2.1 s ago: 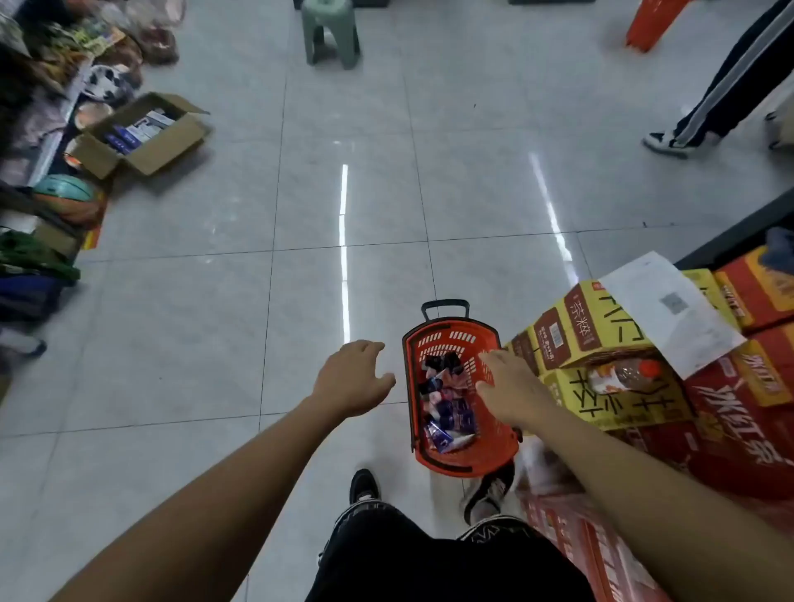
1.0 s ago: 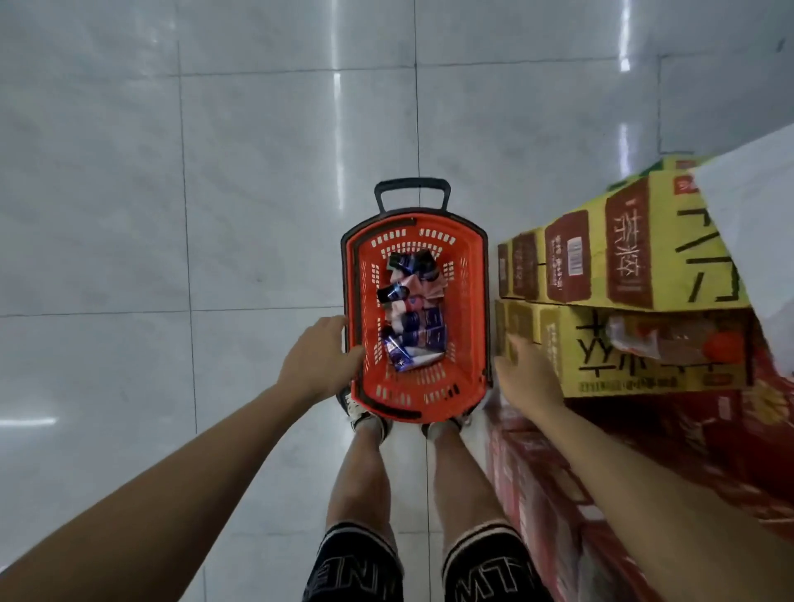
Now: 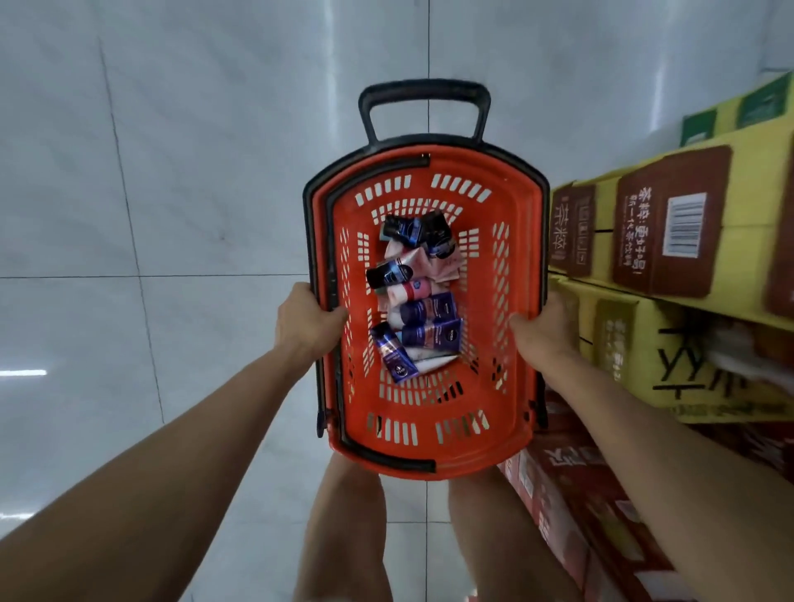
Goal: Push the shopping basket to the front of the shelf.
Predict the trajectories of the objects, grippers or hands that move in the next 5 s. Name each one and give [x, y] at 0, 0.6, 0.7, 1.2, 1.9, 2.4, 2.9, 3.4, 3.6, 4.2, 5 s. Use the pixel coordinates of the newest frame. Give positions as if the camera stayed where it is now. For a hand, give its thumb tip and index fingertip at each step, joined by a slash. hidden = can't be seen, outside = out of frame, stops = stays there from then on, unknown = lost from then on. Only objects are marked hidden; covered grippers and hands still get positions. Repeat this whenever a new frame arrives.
red shopping basket: [426, 308] [396, 521] outside hidden hidden hidden hidden hidden hidden hidden hidden
left hand: [352, 301]/[330, 296] outside unknown
right hand: [517, 311]/[527, 301] outside unknown

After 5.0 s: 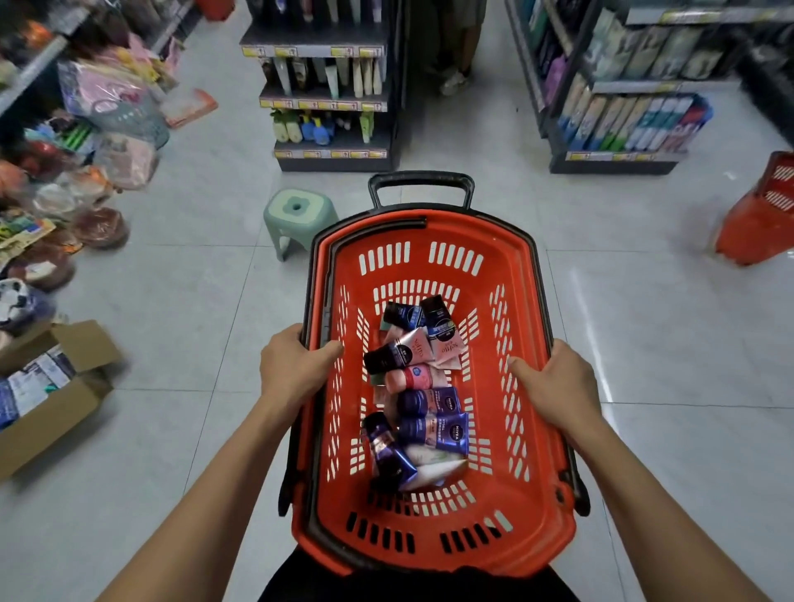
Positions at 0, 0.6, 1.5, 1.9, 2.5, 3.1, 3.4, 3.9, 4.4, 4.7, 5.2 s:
red shopping basket: [432, 390] [399, 267] [450, 144] [446, 119] [427, 79] [433, 44] [424, 36] [389, 40] [344, 38] [326, 37] [319, 52]
left hand: [344, 333]/[323, 334] [317, 186]/[306, 194] [401, 68]/[387, 78] [399, 45]/[390, 50] [379, 10]/[370, 17] outside outside outside outside/[287, 1] outside/[272, 5] [277, 18]/[273, 24]
right hand: [508, 351]/[534, 349] [453, 209]/[479, 214] [504, 83]/[517, 88] [491, 58]/[506, 63] [463, 15]/[477, 22] outside outside outside outside outside [306, 1]/outside

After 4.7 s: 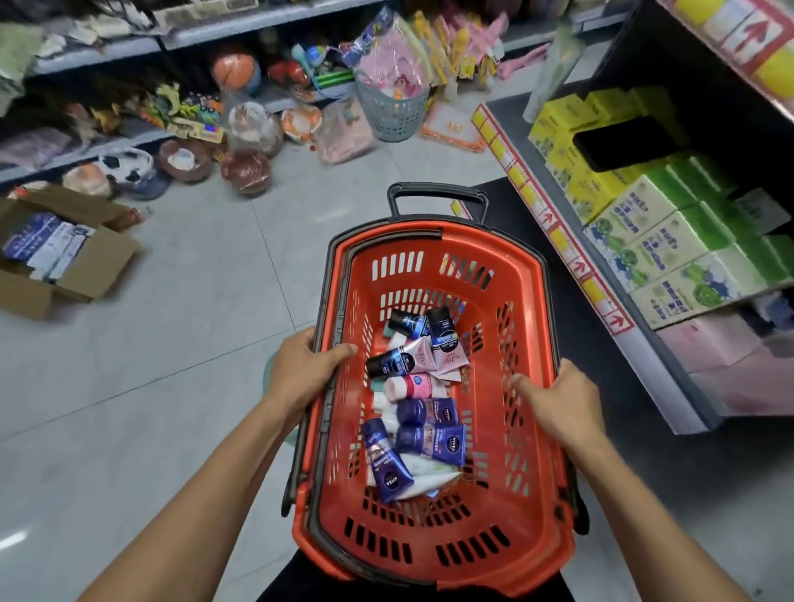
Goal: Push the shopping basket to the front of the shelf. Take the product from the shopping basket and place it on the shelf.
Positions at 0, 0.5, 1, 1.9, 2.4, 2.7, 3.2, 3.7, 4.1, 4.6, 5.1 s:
red shopping basket: [437, 403] [446, 364] [426, 366] [423, 354] [424, 351] [426, 363] stops
left hand: [361, 338]/[346, 336] [372, 328]/[364, 324] [372, 355]/[366, 360] [397, 365]/[392, 363] [396, 359]/[383, 355] [392, 349]/[373, 346] [376, 335]/[367, 331] [315, 351]/[305, 337] [226, 381]/[220, 356] [282, 342]/[286, 315] [421, 265]/[412, 259]
right hand: [514, 374]/[539, 382] [504, 312]/[523, 315] [463, 339]/[475, 337] [455, 342]/[466, 338] [450, 341]/[468, 335] [445, 345]/[455, 341] [433, 320]/[437, 323] [387, 325]/[386, 322] [307, 345]/[316, 324] [344, 328]/[350, 317] [443, 284]/[443, 295]

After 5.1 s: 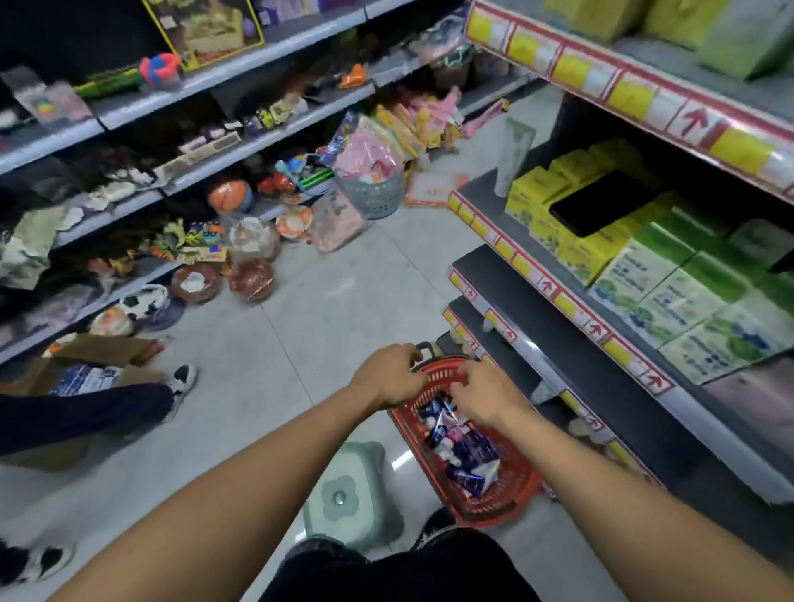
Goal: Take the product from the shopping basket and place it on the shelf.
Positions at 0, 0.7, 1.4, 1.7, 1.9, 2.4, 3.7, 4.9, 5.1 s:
left hand: [428, 374]/[418, 364] [462, 342]/[460, 337] [447, 358]/[449, 357] [458, 392]/[457, 392] [460, 389]/[460, 389] [432, 367]/[435, 366] [438, 414]/[434, 417] stops
right hand: [456, 386]/[459, 395] [487, 387]/[486, 400] [495, 433]/[485, 445] [526, 466]/[519, 490] [531, 478]/[525, 500] [478, 442]/[471, 449] [461, 454]/[461, 459] [455, 462]/[456, 469] [455, 452]/[455, 459]

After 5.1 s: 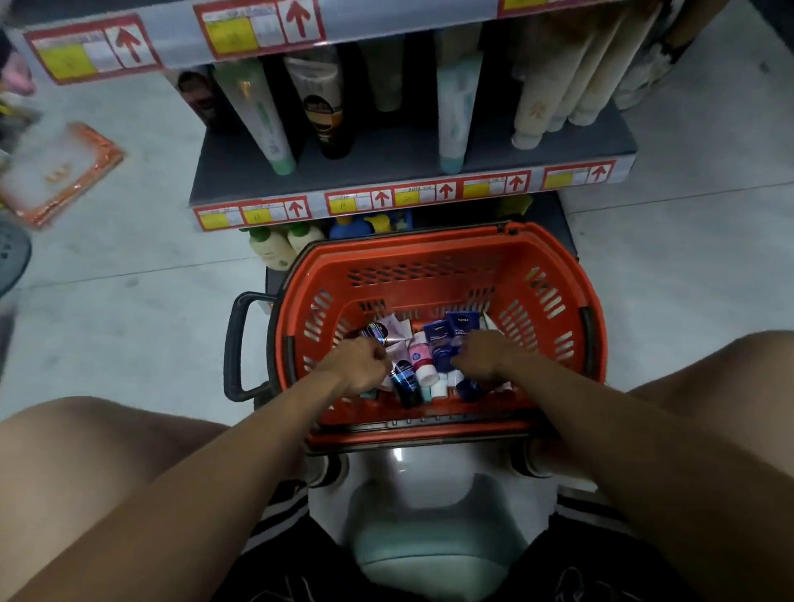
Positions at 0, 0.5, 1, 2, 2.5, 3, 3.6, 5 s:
silver and black Softto tube: [381, 331] [381, 331] [381, 331] [386, 331] [382, 328] [373, 291] [281, 226] outside
blue Nivea Men tube: [464, 329] [464, 329] [464, 329] [458, 327] [454, 317] [446, 283] [400, 210] outside
left hand: [387, 359]/[385, 361] [380, 342]/[380, 351] [379, 347]/[375, 346] [373, 342]/[366, 325] [393, 348]/[363, 329] [388, 321]/[350, 298] [328, 257]/[255, 244] outside
right hand: [458, 361]/[467, 368] [467, 342]/[477, 359] [471, 353]/[478, 366] [462, 348]/[483, 335] [449, 344]/[463, 334] [436, 322]/[464, 297] [379, 266]/[426, 218] outside

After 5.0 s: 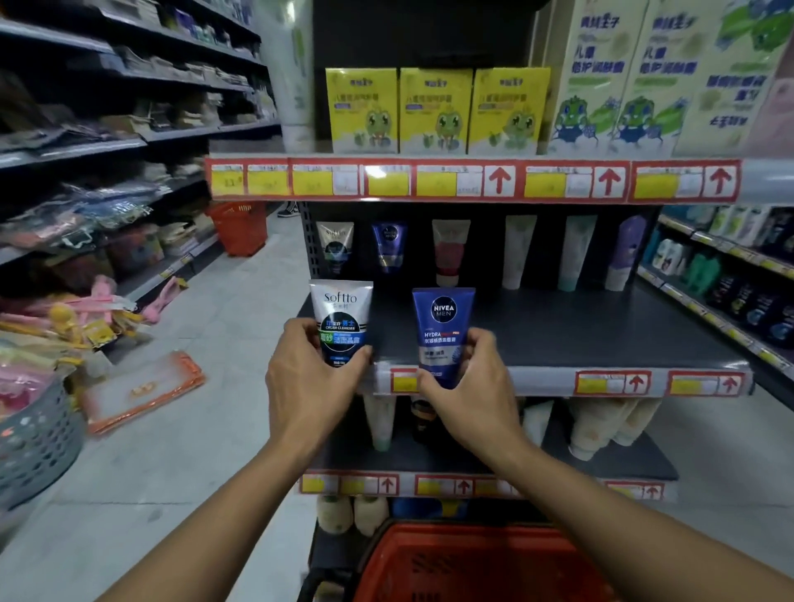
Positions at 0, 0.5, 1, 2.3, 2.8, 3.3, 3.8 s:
silver and black Softto tube: [340, 326] [325, 298] [329, 288] [336, 259] stops
blue Nivea Men tube: [442, 333] [411, 299] [408, 290] [393, 258] stops
left hand: [368, 345]/[323, 327] [351, 316]/[310, 302] [347, 318]/[309, 302] [346, 284]/[329, 287] [352, 281]/[328, 287] [357, 283]/[324, 287] [357, 306]/[314, 288]
right hand: [416, 375]/[457, 338] [390, 330]/[423, 301] [387, 327]/[408, 315] [374, 289]/[392, 293] [374, 290]/[392, 291] [373, 292]/[392, 292] [383, 312]/[404, 292]

